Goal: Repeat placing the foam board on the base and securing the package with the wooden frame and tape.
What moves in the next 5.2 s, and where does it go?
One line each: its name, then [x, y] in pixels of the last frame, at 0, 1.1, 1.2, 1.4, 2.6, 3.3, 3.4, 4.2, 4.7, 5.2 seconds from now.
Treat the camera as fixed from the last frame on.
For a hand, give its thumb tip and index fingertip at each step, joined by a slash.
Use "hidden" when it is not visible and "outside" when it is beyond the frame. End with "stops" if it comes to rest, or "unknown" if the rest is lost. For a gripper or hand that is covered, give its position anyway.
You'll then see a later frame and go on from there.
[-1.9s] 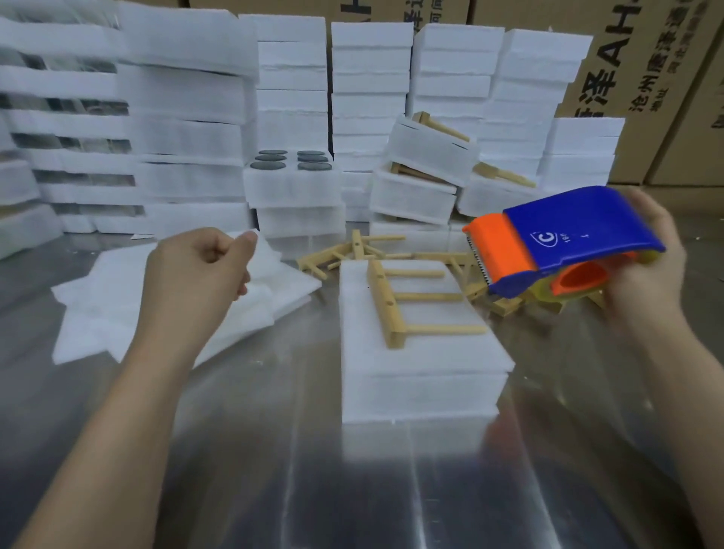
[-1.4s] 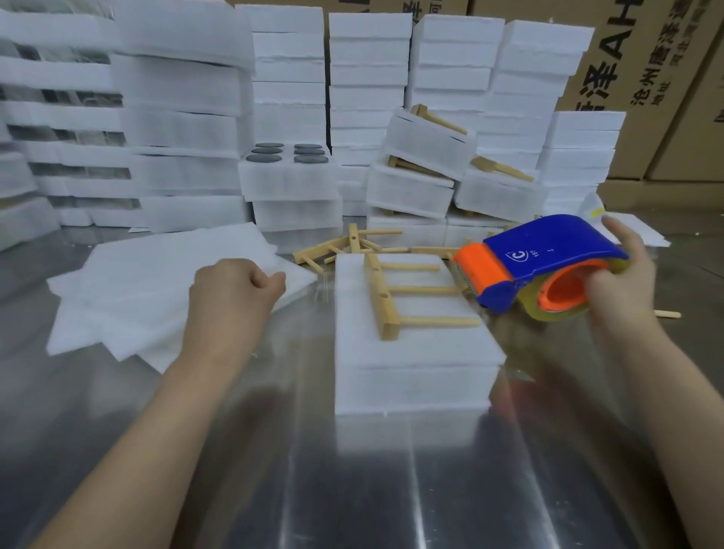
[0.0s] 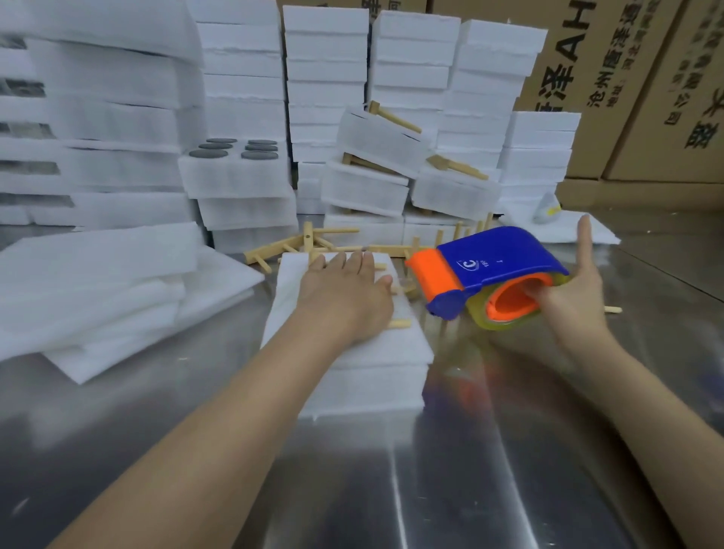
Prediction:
blue and orange tape dispenser: [492, 275] [568, 281] [570, 280] [567, 277] [588, 324] stops
left hand: [383, 272]/[365, 246] [459, 270]/[439, 288] [459, 271]/[444, 288] [464, 276]/[438, 279] [465, 215]/[454, 272] [455, 204]/[460, 261] [453, 203]/[460, 261] [460, 217]/[459, 259] [464, 207]/[463, 266] [465, 209]/[462, 272]
right hand: [526, 279]/[589, 215] [582, 277]/[604, 222] [588, 274]/[605, 225] [587, 269]/[598, 221] [574, 312]/[589, 302] [451, 289]/[468, 249] [450, 290]/[474, 251] [459, 291]/[465, 259] [461, 281]/[446, 275] [455, 279]/[445, 276]

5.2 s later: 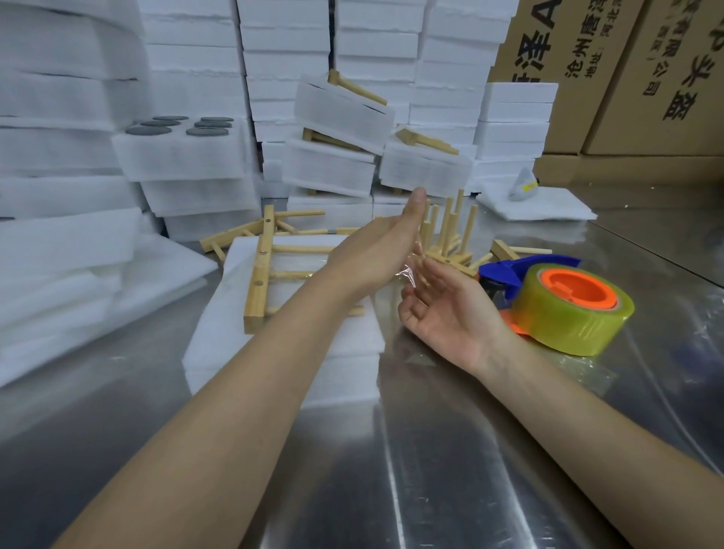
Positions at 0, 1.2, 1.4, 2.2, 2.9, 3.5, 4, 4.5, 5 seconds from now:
foam package with wooden frame on top: [271, 317] [271, 317] [265, 329] [265, 317] [237, 295] [233, 292] [225, 289] [217, 286] [228, 275]
left hand: [420, 182]/[423, 252] [181, 193]/[210, 203] [231, 256]/[263, 272] [231, 258]/[253, 232] [202, 246]/[263, 262] [193, 241]/[248, 249] unknown
right hand: [415, 261]/[406, 257] [397, 295]/[396, 292] [395, 307]/[396, 300] [379, 277]/[372, 295] [401, 238]/[395, 246] [380, 255]/[378, 263] unknown

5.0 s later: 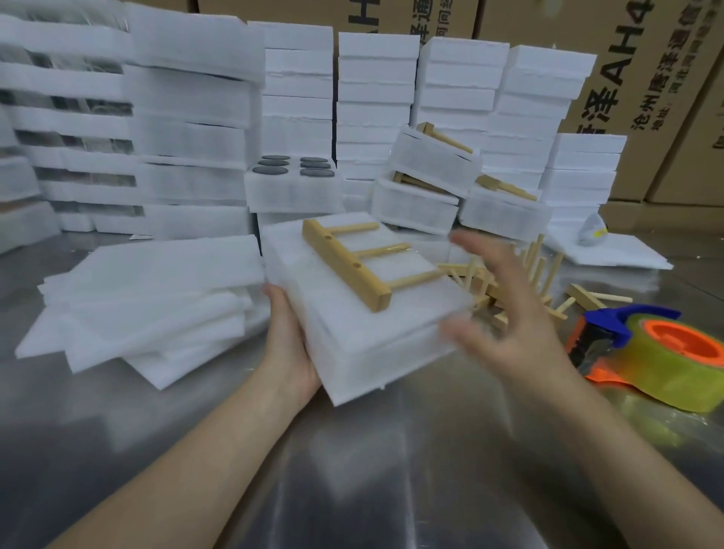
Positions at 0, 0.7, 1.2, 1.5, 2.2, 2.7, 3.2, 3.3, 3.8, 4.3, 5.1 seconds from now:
foam package with wooden frame on top: [364, 303] [541, 96] [497, 149] [510, 143] [488, 150] [516, 160] stops
foam base holding six cups: [294, 186] [294, 186] [294, 186] [294, 186] [294, 186] [294, 186] [294, 186] [294, 186] [301, 182] [386, 322] [378, 358]
left hand: [271, 273]/[337, 264] [377, 340]/[364, 363] [372, 322]/[379, 340] [374, 318]/[386, 333] [377, 338]/[376, 353] [362, 331]/[356, 358] [339, 322]/[348, 345] [337, 315]/[344, 339] [345, 302]/[362, 317] [302, 328]/[307, 340] [226, 267]/[229, 250]
right hand: [433, 317]/[439, 234] [548, 162]/[606, 109] [503, 181]/[527, 129] [539, 168]/[545, 127] [500, 179]/[512, 137] [487, 201]/[498, 156] [353, 274]/[344, 242] [341, 256]/[332, 212] [318, 204]/[319, 165] [408, 362]/[439, 305] [437, 311]/[415, 350]

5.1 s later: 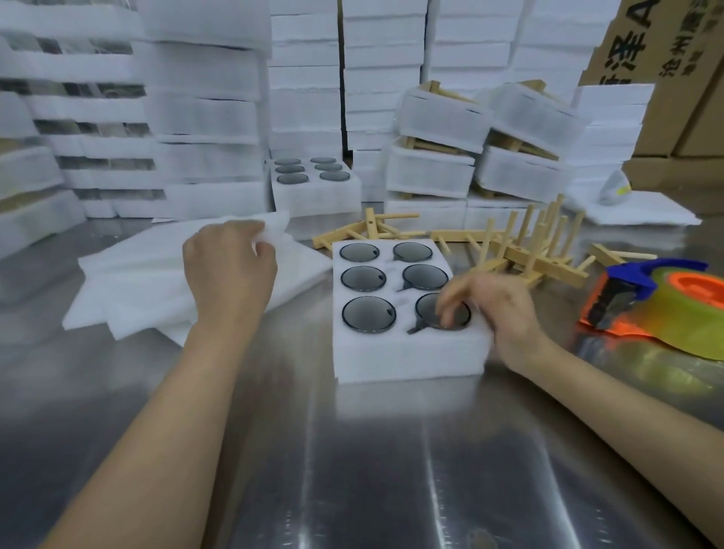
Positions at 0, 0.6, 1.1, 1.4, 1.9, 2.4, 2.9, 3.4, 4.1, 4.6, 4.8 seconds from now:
foam base holding six cups: [405, 311] [423, 354] stops
white foam board: [181, 243] [419, 225] [393, 265] [398, 279] [403, 286] [402, 287] [405, 285] [399, 294] [406, 286] [401, 293] [402, 291]
wooden frame with three pegs: [491, 256] [491, 256] [491, 256] [491, 256] [491, 256] [491, 256] [502, 232] [419, 258] [436, 204] [394, 270] [395, 270]
left hand: [250, 238]/[251, 223] [345, 211]/[332, 182] [346, 260]/[349, 268] [353, 276]/[349, 278] [376, 272]/[379, 263] [374, 275]/[380, 264] [376, 272]/[379, 254] [379, 275]/[381, 250] [373, 277]/[378, 249] [353, 262]/[367, 255] [353, 264]/[361, 261]
right hand: [459, 269]/[438, 309] [469, 257]/[493, 209] [460, 254]/[458, 227] [449, 272]/[436, 255] [454, 282]/[438, 252] [493, 266]/[483, 238] [490, 231]/[520, 197] [425, 271]/[437, 264] [443, 249]/[434, 225] [414, 290]/[397, 281] [423, 284]/[414, 285]

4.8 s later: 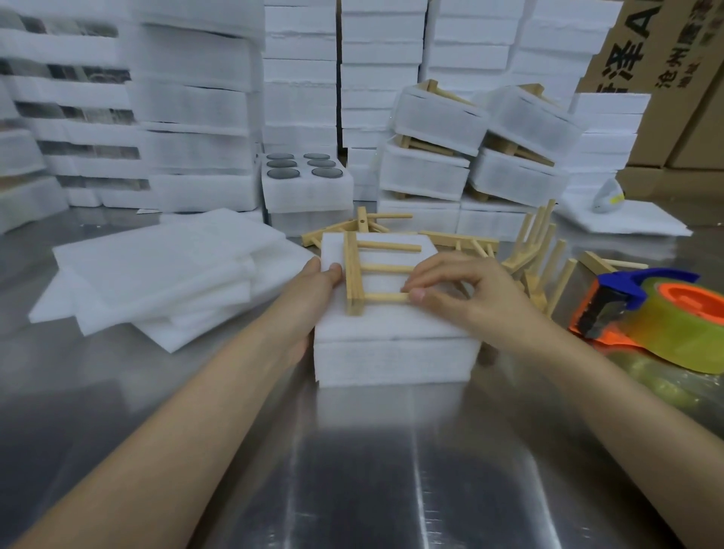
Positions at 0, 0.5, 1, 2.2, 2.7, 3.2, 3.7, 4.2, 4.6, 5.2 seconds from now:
blue and orange tape dispenser: [654, 315] [654, 315] [654, 315] hidden hidden hidden [502, 210] [495, 202] [543, 193] [491, 219]
white foam board: [389, 292] [392, 287] [393, 286] [408, 292] stops
wooden frame with three pegs: [380, 271] [397, 274] stops
wooden frame with three pegs: [528, 267] [528, 267] [465, 228] [470, 259] stops
right hand: [410, 287]/[400, 286] [484, 294]/[469, 269] [470, 247]/[458, 221] unknown

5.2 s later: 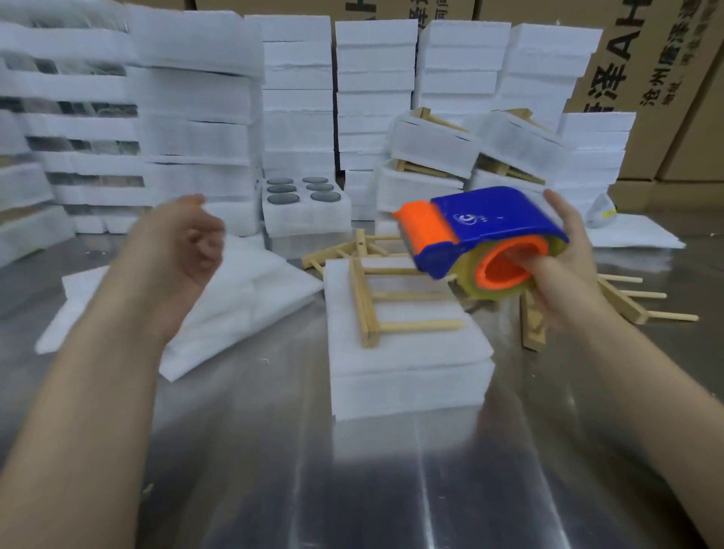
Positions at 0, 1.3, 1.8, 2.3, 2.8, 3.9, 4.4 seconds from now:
blue and orange tape dispenser: [484, 241] [510, 276] [508, 275] [592, 280] [611, 266] [645, 232] [605, 297]
left hand: [215, 220]/[204, 199] [336, 356]/[315, 283] [400, 316]/[393, 270] [377, 309]/[391, 273] [497, 262]/[498, 253] [498, 265]/[512, 267] [497, 288]/[513, 262]
right hand: [504, 252]/[541, 194] [532, 288]/[544, 234] [537, 287]/[545, 224] [628, 279]/[645, 226] [640, 253]/[657, 219] [691, 267]/[712, 223] [633, 284]/[636, 286]

